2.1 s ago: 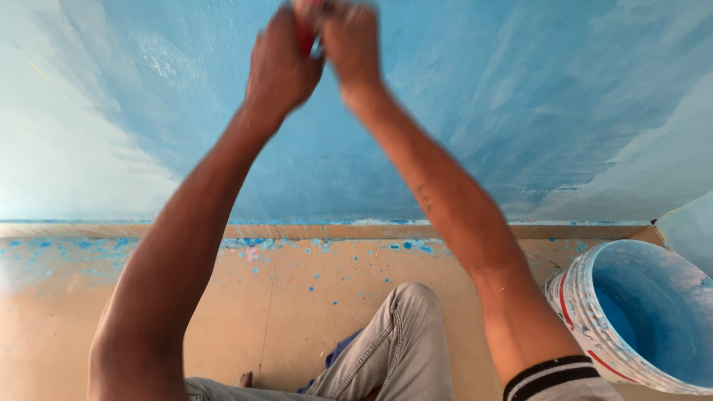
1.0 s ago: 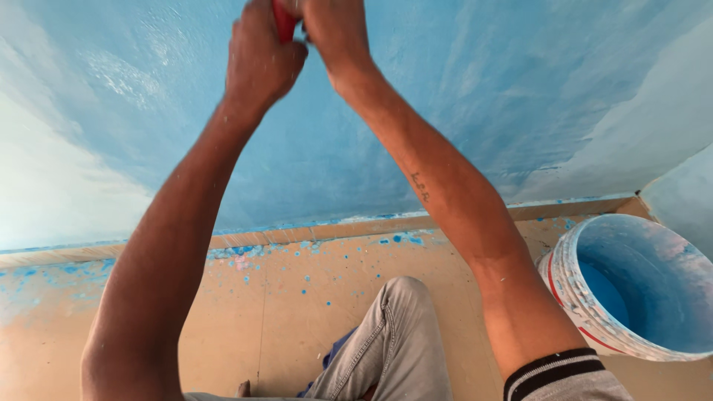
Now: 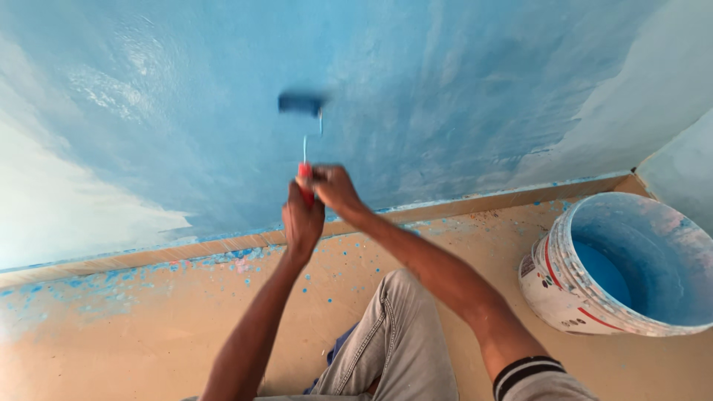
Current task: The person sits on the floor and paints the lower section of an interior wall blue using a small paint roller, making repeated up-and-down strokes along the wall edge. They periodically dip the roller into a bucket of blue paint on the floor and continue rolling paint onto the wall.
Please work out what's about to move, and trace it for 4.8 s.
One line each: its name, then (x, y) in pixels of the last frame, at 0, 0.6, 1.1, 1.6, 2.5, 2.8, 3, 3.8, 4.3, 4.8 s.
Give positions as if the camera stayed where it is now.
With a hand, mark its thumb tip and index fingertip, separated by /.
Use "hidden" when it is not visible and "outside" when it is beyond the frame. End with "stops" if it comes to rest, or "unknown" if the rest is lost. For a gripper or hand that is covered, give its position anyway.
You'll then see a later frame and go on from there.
small paint roller with red handle: (308, 138) (334, 227) (323, 215) (342, 133) (337, 202) (361, 180) (358, 213) (366, 214) stops
left hand: (315, 193)/(305, 179) (341, 279)/(339, 263) (329, 251)/(326, 242) (340, 178)/(336, 176) (341, 226)/(336, 225) (367, 209)/(363, 209) (371, 226)/(368, 226) (376, 227)/(371, 227) (379, 233)/(372, 233) (370, 239)/(366, 241)
right hand: (295, 176)/(300, 184) (325, 264)/(326, 258) (313, 242)/(311, 238) (329, 172)/(329, 163) (325, 219)/(323, 215) (350, 203)/(350, 198) (347, 227)/(349, 223) (352, 226)/(353, 228) (357, 230)/(359, 234) (351, 238)/(355, 242)

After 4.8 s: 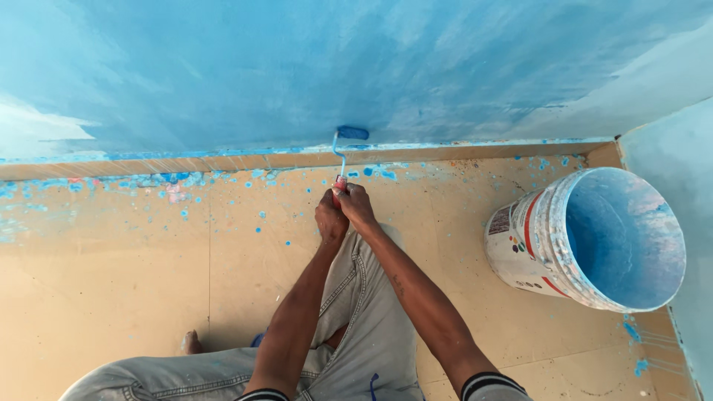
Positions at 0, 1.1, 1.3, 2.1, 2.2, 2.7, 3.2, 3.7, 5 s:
small paint roller with red handle: (343, 157) (334, 155) (336, 149) (277, 137) (240, 132) (328, 139) (327, 137) (284, 117) (258, 239)
left hand: (347, 183)/(341, 184) (348, 172)/(356, 171) (359, 159)/(372, 164) (312, 141)/(330, 132) (276, 131)/(294, 119) (346, 145)/(370, 134) (349, 149)/(371, 143) (324, 125)/(344, 120) (279, 287)/(275, 286)
right hand: (323, 179)/(327, 184) (322, 180)/(333, 184) (337, 176)/(350, 171) (281, 160)/(299, 136) (250, 152)/(270, 135) (328, 163)/(346, 145) (326, 160)/(343, 145) (297, 143)/(313, 130) (480, 279)/(483, 270)

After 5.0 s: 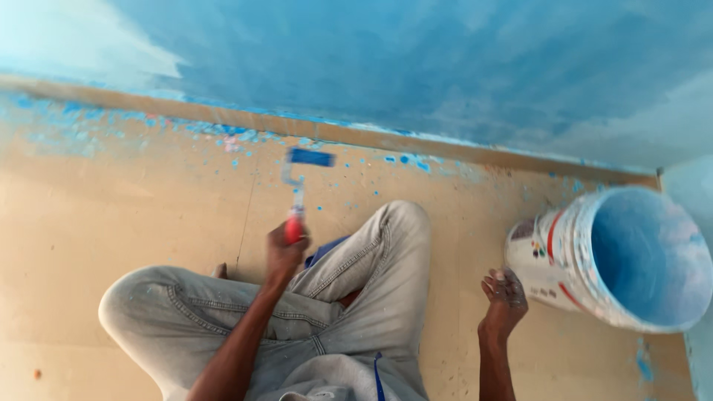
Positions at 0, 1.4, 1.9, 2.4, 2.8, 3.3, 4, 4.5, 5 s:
small paint roller with red handle: (299, 189) (214, 234) (224, 232) (160, 250) (125, 287) (325, 240) (492, 201) (467, 216) (476, 218)
white plastic bucket of blue paint: (610, 260) (592, 282) (573, 270) (531, 228) (499, 215) (485, 208) stops
left hand: (308, 236)/(305, 235) (261, 286)/(254, 283) (269, 287)/(263, 283) (234, 292)/(227, 289) (197, 301)/(186, 298) (335, 306)/(344, 294) (459, 202)/(467, 185) (455, 197)/(455, 199) (470, 211)/(463, 204)
right hand: (496, 269)/(500, 263) (644, 319)/(629, 316) (603, 317)/(589, 311) (550, 281)/(545, 277) (507, 264)/(509, 260) (437, 345)/(465, 337) (431, 348)/(449, 337) (435, 349)/(455, 341) (433, 351)/(454, 342)

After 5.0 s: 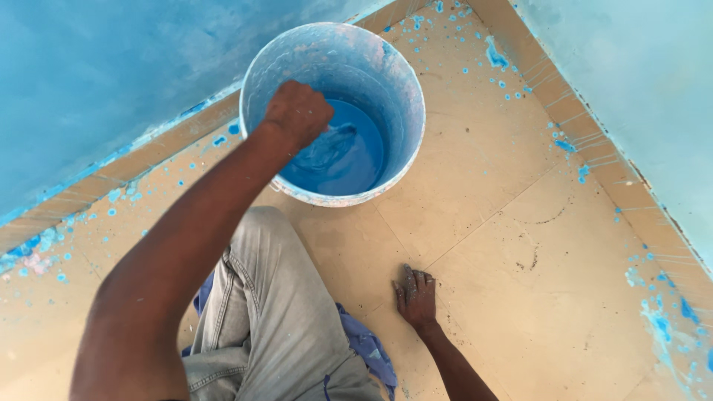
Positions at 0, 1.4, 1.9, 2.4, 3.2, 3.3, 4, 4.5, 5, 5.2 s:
small paint roller with red handle: (332, 131) outside hidden outside outside outside outside outside outside outside
left hand: (321, 129)/(309, 128) outside unknown
right hand: (391, 277)/(403, 255) (18, 277)/(15, 229) unknown

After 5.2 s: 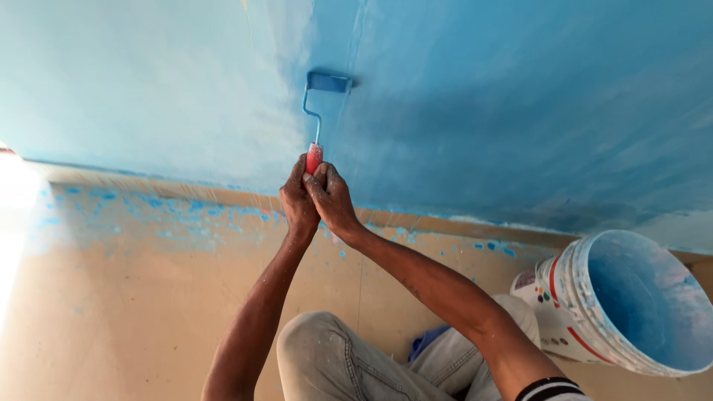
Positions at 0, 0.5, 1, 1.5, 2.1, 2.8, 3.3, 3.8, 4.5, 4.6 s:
small paint roller with red handle: (319, 118) outside (350, 13) (335, 169) (334, 149) (320, 93) (302, 27) (275, 158) (303, 146) (310, 140)
left hand: (322, 163)/(308, 149) (331, 29)/(318, 3) (349, 18)/(337, 12) (341, 195)/(328, 181) (340, 183)/(326, 166) outside (314, 21)/(305, 36) (278, 190)/(267, 180) (295, 181)/(286, 167) (306, 176)/(297, 162)
right hand: (307, 176)/(312, 180) (306, 35)/(303, 54) (341, 26)/(336, 47) (321, 207)/(328, 208) (320, 192)/(328, 194) outside (296, 37)/(293, 41) (255, 199)/(264, 202) (279, 189)/(284, 192) (291, 185)/(293, 183)

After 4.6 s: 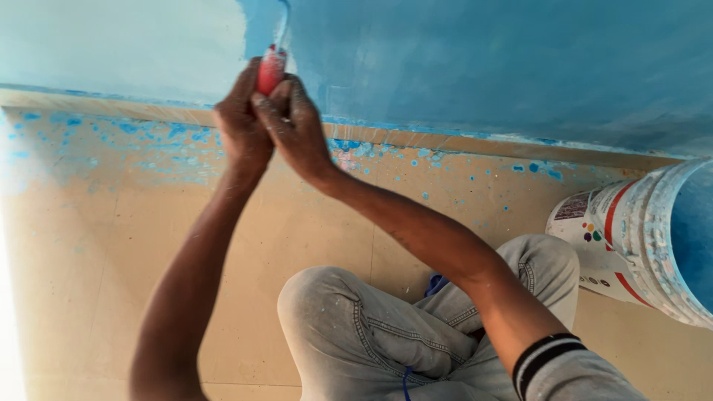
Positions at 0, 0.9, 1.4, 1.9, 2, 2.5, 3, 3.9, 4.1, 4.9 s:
small paint roller with red handle: (281, 28) (327, 122) (314, 97) (316, 90) (289, 66) (331, 89) (326, 120) (330, 124) (275, 103) (300, 123)
left hand: (282, 89)/(268, 65) (342, 154)/(336, 140) (333, 134)/(331, 125) (338, 127)/(345, 121) (321, 111)/(330, 106) (351, 128)/(355, 120) (336, 145)/(345, 139) (347, 148)/(348, 132) (317, 129)/(314, 116) (331, 146)/(336, 131)
right hand: (260, 104)/(265, 100) (325, 169)/(339, 164) (325, 152)/(339, 144) (339, 142)/(354, 132) (325, 127)/(341, 117) (346, 140)/(363, 134) (327, 161)/(343, 150) (338, 164)/(342, 142) (300, 152)/(310, 134) (318, 158)/(320, 136)

